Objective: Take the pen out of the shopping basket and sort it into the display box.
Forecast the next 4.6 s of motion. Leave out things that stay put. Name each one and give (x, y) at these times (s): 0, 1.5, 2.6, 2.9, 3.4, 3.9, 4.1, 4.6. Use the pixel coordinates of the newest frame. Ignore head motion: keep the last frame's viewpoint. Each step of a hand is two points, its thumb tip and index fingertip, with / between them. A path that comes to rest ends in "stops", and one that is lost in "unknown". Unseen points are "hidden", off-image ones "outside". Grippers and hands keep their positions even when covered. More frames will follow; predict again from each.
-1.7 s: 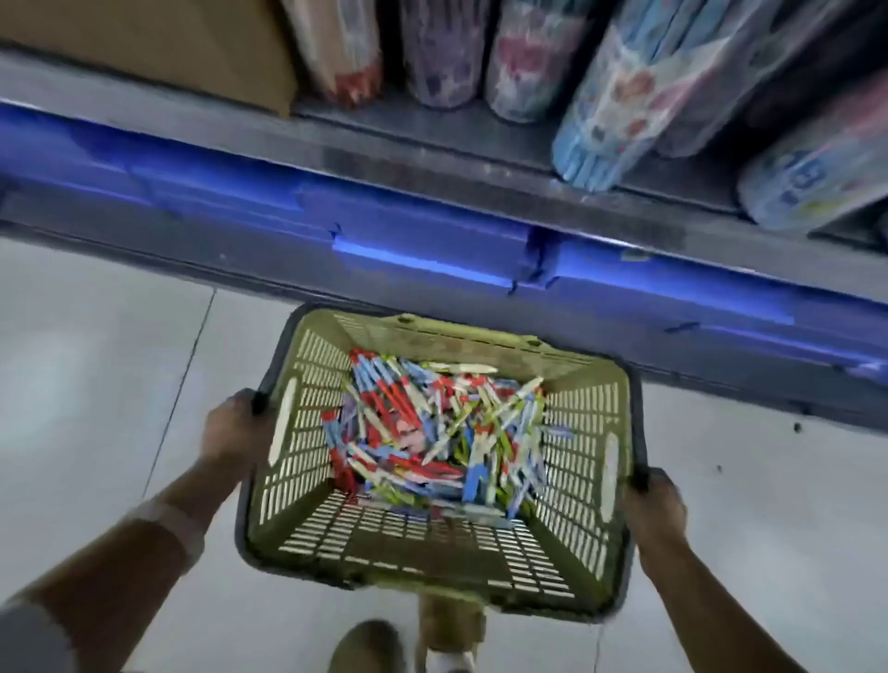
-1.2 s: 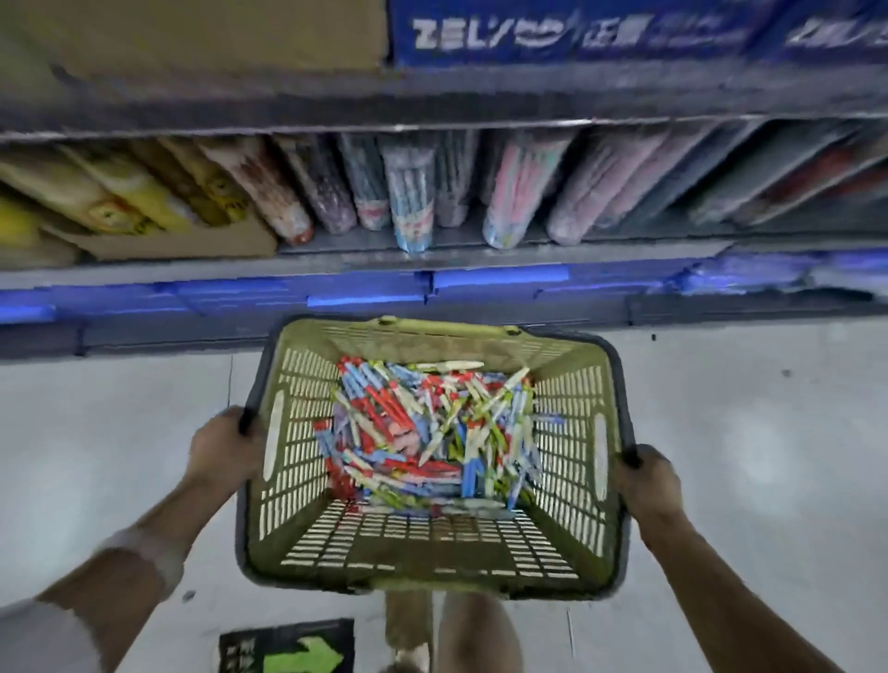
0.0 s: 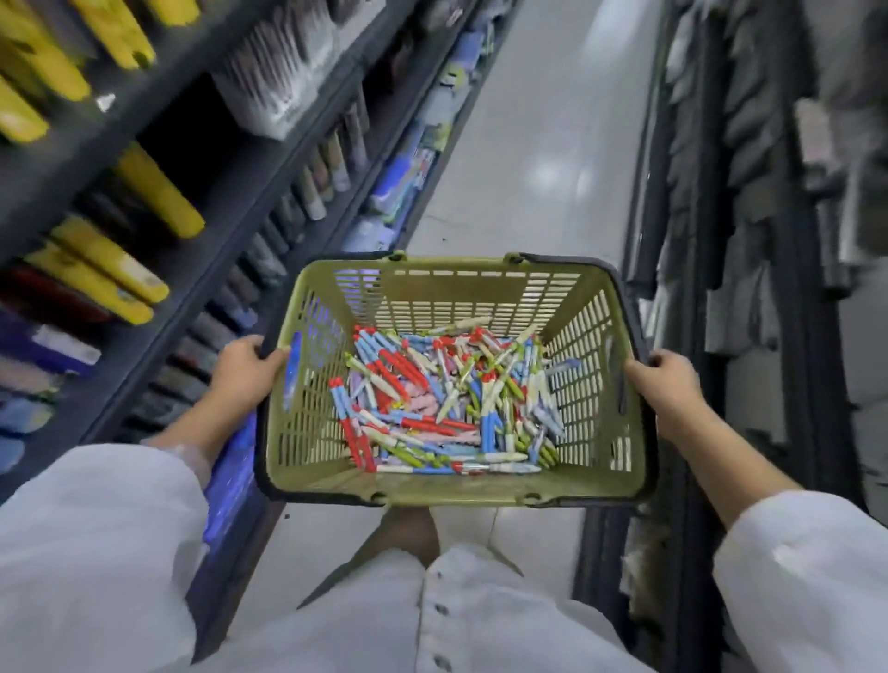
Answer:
green shopping basket: (455, 382) outside outside outside outside outside outside outside
left hand: (286, 346)/(275, 355) outside outside outside outside outside outside outside
right hand: (625, 358)/(625, 364) outside outside outside outside outside outside outside

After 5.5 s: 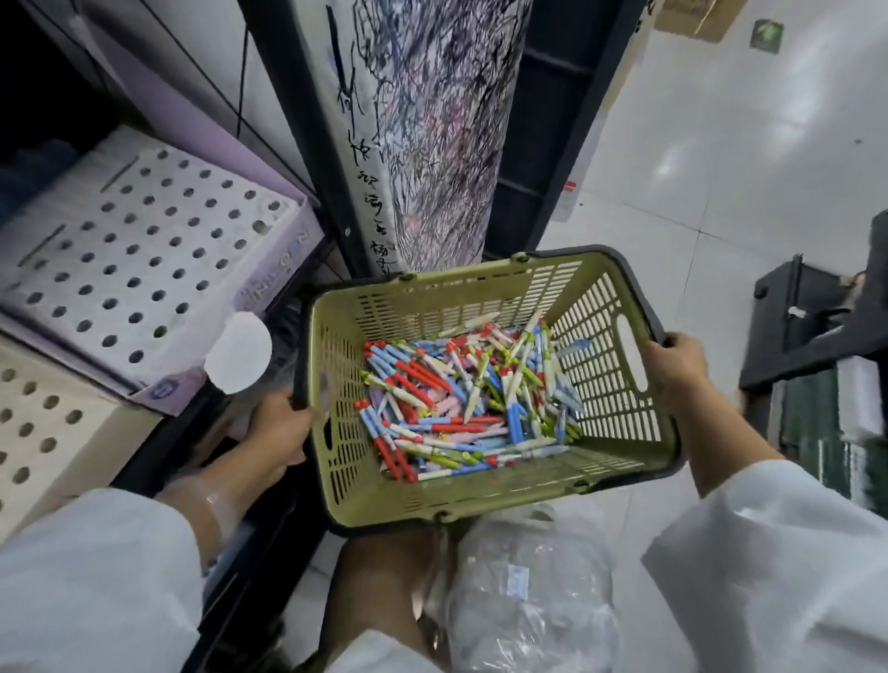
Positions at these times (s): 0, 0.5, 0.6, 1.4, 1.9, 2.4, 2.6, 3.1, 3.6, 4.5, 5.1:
green shopping basket: (483, 391) (488, 382) (490, 382) (514, 398) stops
red and light-blue pen: hidden hidden hidden hidden hidden hidden hidden hidden (474, 502) outside outside
green and white panda pen: hidden hidden hidden hidden hidden hidden hidden hidden hidden (171, 441) outside
green and white panda pen: hidden hidden hidden hidden hidden hidden hidden hidden hidden (154, 458) outside
white and blue pen with red top: hidden hidden hidden hidden hidden hidden hidden (401, 434) (382, 428) (172, 484) outside
left hand: (330, 400)/(329, 401) (338, 406)/(331, 392) (337, 404)/(324, 389) (383, 387)/(380, 367) (391, 394)/(387, 382) (459, 378)/(451, 367) (463, 406)/(463, 412) (411, 399)/(422, 409) (370, 389)/(394, 372) (209, 471)/(253, 424) outside
right hand: (652, 348)/(645, 347) (603, 300)/(612, 271) (540, 317)/(540, 294) (400, 403)/(411, 361) (406, 369)/(411, 363) (403, 343)/(411, 335) (423, 288)/(425, 287) (415, 329)/(407, 310) (377, 418)/(367, 429) (194, 450)/(187, 426) outside

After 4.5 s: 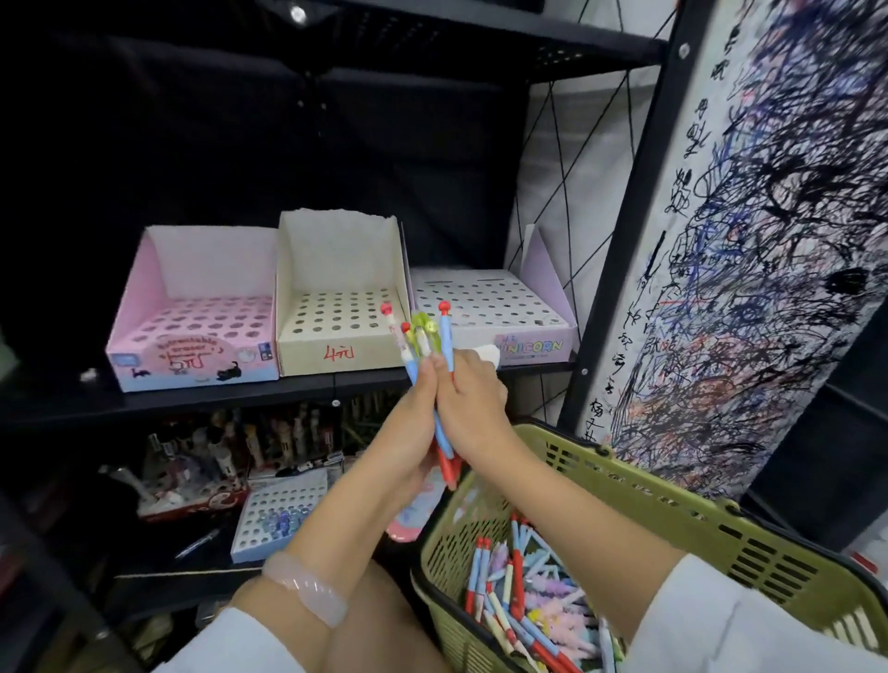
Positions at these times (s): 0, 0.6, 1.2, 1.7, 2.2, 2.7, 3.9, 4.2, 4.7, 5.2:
red and light-blue pen: (450, 382) (291, 291) (292, 214) (298, 231) (281, 251) stops
green and white panda pen: (433, 340) (280, 259) (199, 270) (201, 269) (205, 263) (170, 231) (161, 266) stops
green and white panda pen: (420, 340) (265, 256) (184, 272) (185, 272) (188, 269) (95, 263) (64, 291) (82, 268) (201, 243) (192, 270)
white and blue pen with red top: (409, 361) (241, 251) (155, 257) (154, 256) (156, 255) (47, 231) (8, 267) (30, 258) (44, 258) (58, 279)
red and light-blue pen: hidden hidden hidden hidden (156, 243) (46, 232) (17, 274) (37, 265) (37, 280) (55, 287)
red and light-blue pen: hidden hidden (155, 262) (157, 262) (156, 258) (58, 254) (20, 294) (37, 285) (35, 294) (57, 307)
left hand: (435, 360)/(468, 367) (292, 275)/(299, 283) (203, 270)/(217, 285) (205, 269)/(223, 288) (208, 268)/(223, 280) (113, 255)/(128, 266) (72, 293)/(75, 304) (92, 286)/(93, 300) (72, 291)/(80, 317) (84, 303)/(104, 311)
right hand: (434, 354)/(432, 358) (292, 259)/(291, 280) (302, 210)/(315, 216) (306, 224)/(318, 229) (302, 239)/(309, 238) (191, 178)/(184, 196) (158, 237)/(173, 248) (76, 235)/(75, 254) (199, 214)/(204, 217) (189, 256)/(196, 252)

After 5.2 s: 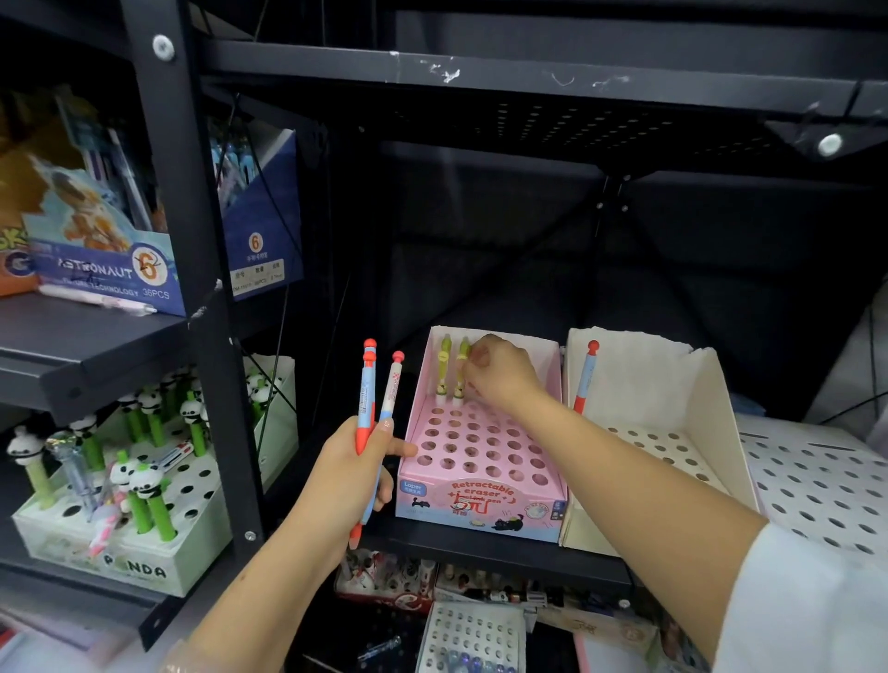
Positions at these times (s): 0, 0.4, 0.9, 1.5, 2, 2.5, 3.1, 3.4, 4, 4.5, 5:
white and blue pen with red top: (388, 402) (424, 413) (592, 344) (652, 359) (624, 389) (622, 398) stops
red and light-blue pen: (370, 395) (414, 385) (453, 375) (521, 374) (544, 378) (650, 339) (607, 381) (601, 393) stops
red and light-blue pen: (364, 413) (401, 399) (439, 389) (496, 394) (518, 401) (512, 415) (512, 412) (525, 412) (630, 357) (606, 371) (582, 398)
left hand: (386, 413)/(398, 423) (427, 395)/(446, 402) (461, 391)/(474, 386) (514, 401)/(530, 402) (538, 411)/(546, 414) (528, 404)/(538, 413) (508, 411)/(528, 413) (516, 414)/(527, 408) (522, 414)/(529, 381) (518, 435)/(520, 397) (528, 449)/(541, 416)
right hand: (463, 356)/(465, 350) (419, 370)/(417, 396) (605, 313)/(604, 328) (662, 332)/(666, 344) (625, 361)/(636, 370) (671, 309)/(663, 319) (615, 363)/(617, 368) (591, 373)/(595, 406) (635, 329)/(634, 339) (605, 350)/(606, 344) (584, 405)/(581, 394)

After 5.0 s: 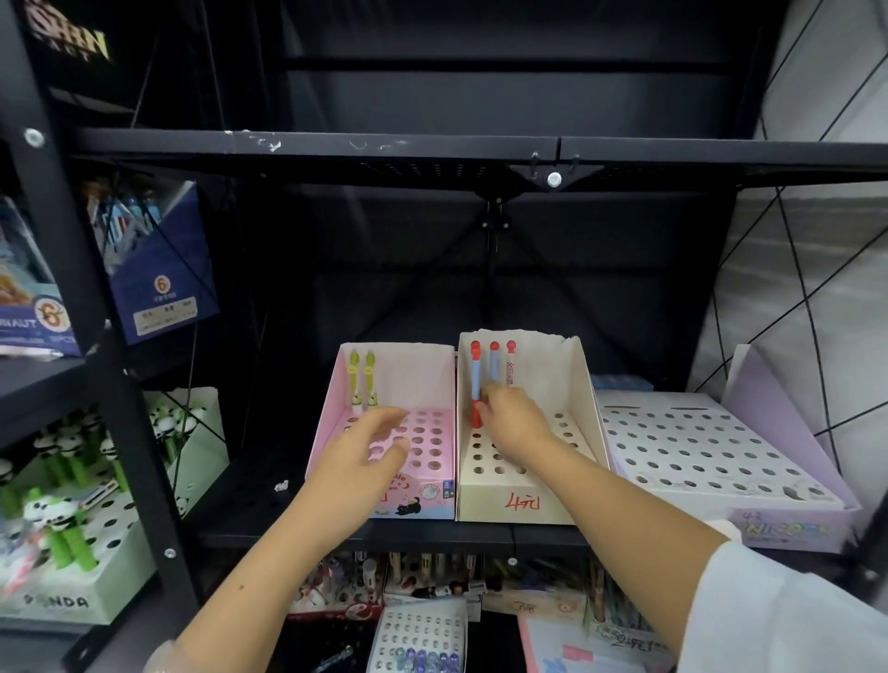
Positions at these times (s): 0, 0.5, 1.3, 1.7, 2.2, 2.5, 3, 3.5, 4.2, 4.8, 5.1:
green and white panda pen: hidden hidden hidden hidden outside outside outside outside outside (555, 625) (465, 528)
green pen with ball top: hidden hidden hidden hidden outside outside outside outside outside (545, 613) (435, 538)
bunch of assorted pens: hidden hidden hidden outside outside outside outside outside (644, 669) (510, 585) (406, 520)
left hand: (407, 435)/(415, 405) (565, 524)/(580, 503) outside outside outside outside outside outside outside (560, 613)/(557, 637) (461, 520)/(476, 524)
right hand: (477, 396)/(479, 388) (582, 514)/(569, 523) outside outside outside outside outside outside (688, 650)/(642, 648) (554, 543)/(504, 578) (511, 540)/(494, 529)

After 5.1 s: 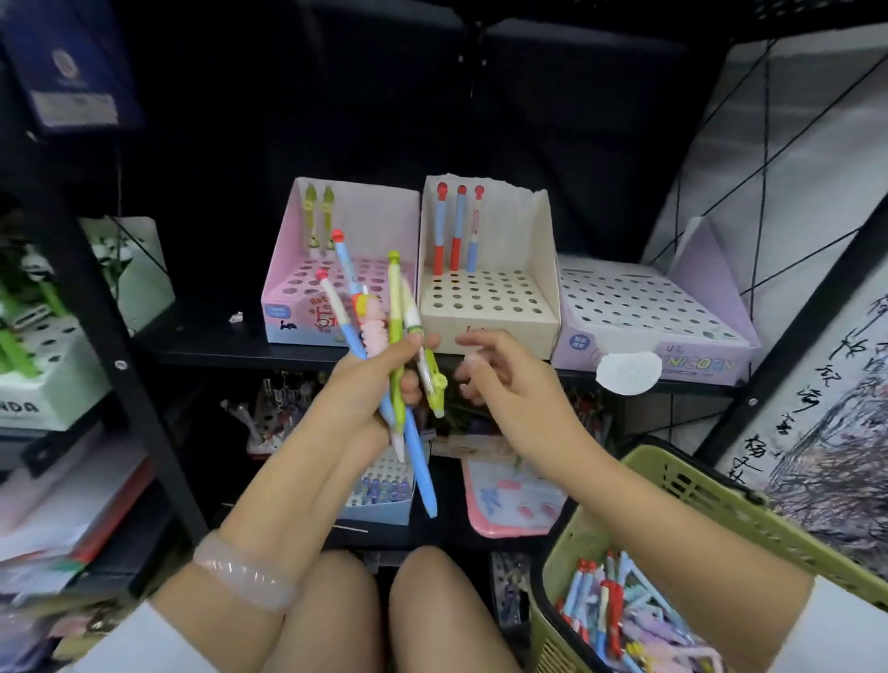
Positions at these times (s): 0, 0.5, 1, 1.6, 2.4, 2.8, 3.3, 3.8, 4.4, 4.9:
green and white panda pen: (423, 350) (367, 294) (329, 204) (314, 234) (310, 219) stops
green pen with ball top: (395, 340) (308, 296) (239, 253) (237, 250) (527, 190) (515, 236) (507, 245) stops
cream and blue pen with red top: (416, 458) (345, 398) (228, 366) (222, 360) (378, 327) (408, 314) (424, 318) (468, 223) (500, 220) (497, 191)
bunch of assorted pens: (368, 333) (282, 291) (216, 256) (212, 254) (373, 238) (401, 244) (409, 244) (399, 249) (380, 255) (391, 257)
left hand: (421, 334)/(435, 341) (330, 290)/(328, 293) (258, 265)/(248, 268) (253, 259)/(254, 271) (406, 246)/(396, 246) (429, 257)/(430, 258) (444, 257)/(447, 258) (430, 254)/(433, 259) (406, 265)/(405, 269) (418, 269)/(418, 270)
right hand: (467, 349)/(452, 338) (409, 293)/(402, 293) (322, 147)/(333, 151) (298, 190)/(314, 187) (527, 168)/(536, 179) (508, 232)/(522, 242) (419, 239)/(423, 257) (503, 165)/(492, 179) (508, 182)/(518, 187) (446, 198)/(440, 230)

